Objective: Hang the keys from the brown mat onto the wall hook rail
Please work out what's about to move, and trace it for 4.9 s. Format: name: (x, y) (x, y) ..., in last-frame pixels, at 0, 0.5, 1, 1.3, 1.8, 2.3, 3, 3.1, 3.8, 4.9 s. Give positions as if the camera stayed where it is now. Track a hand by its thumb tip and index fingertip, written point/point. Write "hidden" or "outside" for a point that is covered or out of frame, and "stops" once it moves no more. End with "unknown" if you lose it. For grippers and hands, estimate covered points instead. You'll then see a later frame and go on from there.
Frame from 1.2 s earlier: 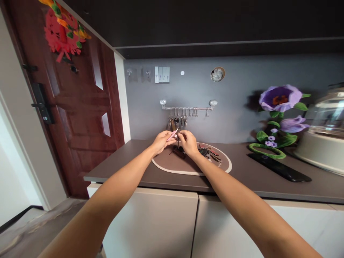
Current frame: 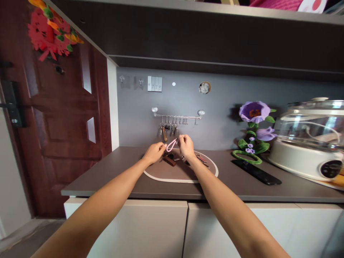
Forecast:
keys with pink loop strap: (174, 144) (178, 142) (180, 130) (178, 129) (178, 130) stops
keys with brown leather fob: (169, 160) (169, 160) (169, 160) (169, 160) (169, 160) (169, 160) (169, 160) (169, 160) (171, 159) (162, 152)
left hand: (166, 145)/(164, 151) (165, 145)/(164, 150) (166, 146)/(166, 149) (167, 145)/(167, 149) (167, 146)/(167, 149) (166, 146)/(167, 149) (166, 150)/(169, 151) (167, 150)/(169, 151) (170, 154)/(168, 156) (160, 141)/(161, 143)
right hand: (181, 135)/(179, 140) (183, 130)/(182, 134) (185, 121)/(184, 123) (184, 119)/(183, 122) (183, 121)/(182, 122) (184, 125)/(183, 123) (183, 130)/(183, 128) (182, 131)/(182, 129) (177, 151)/(174, 149) (173, 147)/(171, 146)

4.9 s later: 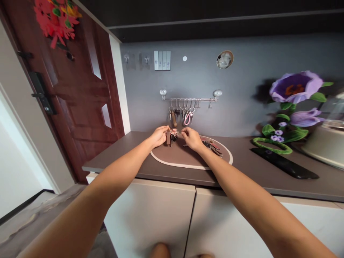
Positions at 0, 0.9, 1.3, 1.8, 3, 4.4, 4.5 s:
keys with brown leather fob: (171, 137) (174, 136) (174, 136) (180, 135) (195, 115) (195, 120) (195, 120)
left hand: (169, 127)/(170, 128) (172, 126)/(173, 127) (173, 126)/(174, 127) (180, 132)/(180, 133) (178, 133)/(179, 137) (178, 135)/(180, 135) (179, 136)/(181, 135)
right hand: (183, 133)/(181, 132) (179, 131)/(178, 134) (183, 128)/(183, 131) (188, 123)/(187, 126) (201, 105)/(198, 108) (200, 120)/(199, 118) (199, 123)/(198, 121)

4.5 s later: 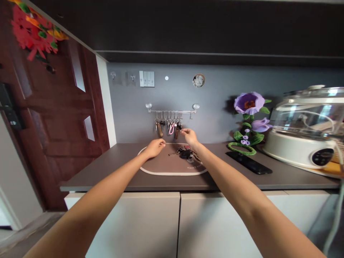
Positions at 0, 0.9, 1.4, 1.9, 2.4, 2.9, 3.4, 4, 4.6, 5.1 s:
black-headed key on ring: (173, 154) (177, 151) (175, 150) (174, 147) (173, 146) (173, 146) (174, 145) (179, 142) (185, 141) (183, 132)
left hand: (165, 145)/(166, 144) (178, 153)/(174, 154) (173, 150)/(172, 154) (171, 142)/(171, 144) (165, 135)/(166, 136) (166, 133)/(169, 135) (167, 133)/(168, 136) (172, 136)/(172, 139) (177, 143)/(178, 146) (174, 141)/(177, 144)
right hand: (182, 132)/(181, 131) (184, 143)/(180, 142) (184, 144)/(181, 142) (182, 144)/(179, 143) (177, 144)/(176, 142) (174, 145)/(175, 143) (177, 141)/(177, 142) (184, 135)/(183, 136) (187, 131)/(186, 133) unknown

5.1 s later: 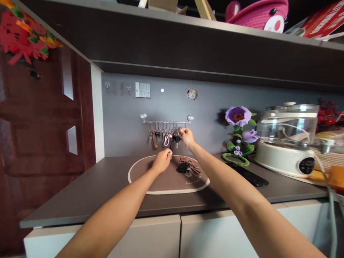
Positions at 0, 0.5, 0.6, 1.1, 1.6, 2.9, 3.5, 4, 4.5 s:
black-headed key on ring: (179, 144) (177, 136) (176, 137) stops
key bunch with black car remote: (184, 168) (184, 168) (184, 168) (184, 168) (184, 168) (186, 167) (186, 165) (181, 162) (176, 156)
left hand: (170, 153)/(172, 156) (170, 153)/(172, 156) (170, 153)/(172, 156) (169, 153)/(171, 156) (170, 154)/(172, 156) (184, 173)/(184, 162) (177, 163)/(180, 165) (168, 151)/(172, 155) (161, 148)/(169, 148)

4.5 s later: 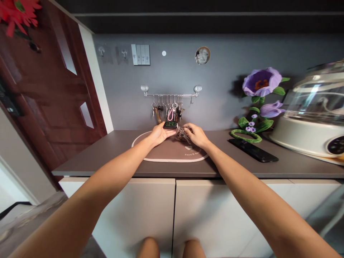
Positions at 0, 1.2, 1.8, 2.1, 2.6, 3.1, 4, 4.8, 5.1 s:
key bunch with black car remote: (176, 128) (184, 128) (189, 130) (192, 126) (190, 111) (185, 111) (185, 113) stops
left hand: (164, 122)/(172, 122) (172, 124)/(176, 125) (180, 133)/(183, 132) (178, 130)/(181, 128) (175, 127)/(178, 130) (174, 127)/(177, 130) (175, 129)/(177, 132) (176, 134)/(178, 134) (176, 135)/(178, 134)

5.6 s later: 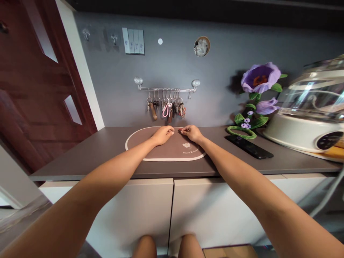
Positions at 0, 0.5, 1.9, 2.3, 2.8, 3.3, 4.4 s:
small red key set: (182, 131) (178, 130) (193, 103) (192, 105) stops
left hand: (174, 132)/(175, 131) (173, 130)/(176, 126) (173, 126)/(175, 128) (173, 126)/(175, 128) (173, 127)/(173, 121) (166, 134)/(153, 105) (153, 112)/(143, 104)
right hand: (180, 132)/(180, 133) (179, 128)/(179, 128) (194, 94)/(194, 98) (193, 98)/(192, 100) (193, 105)/(195, 101) (181, 133)/(194, 110) (188, 107)/(197, 102)

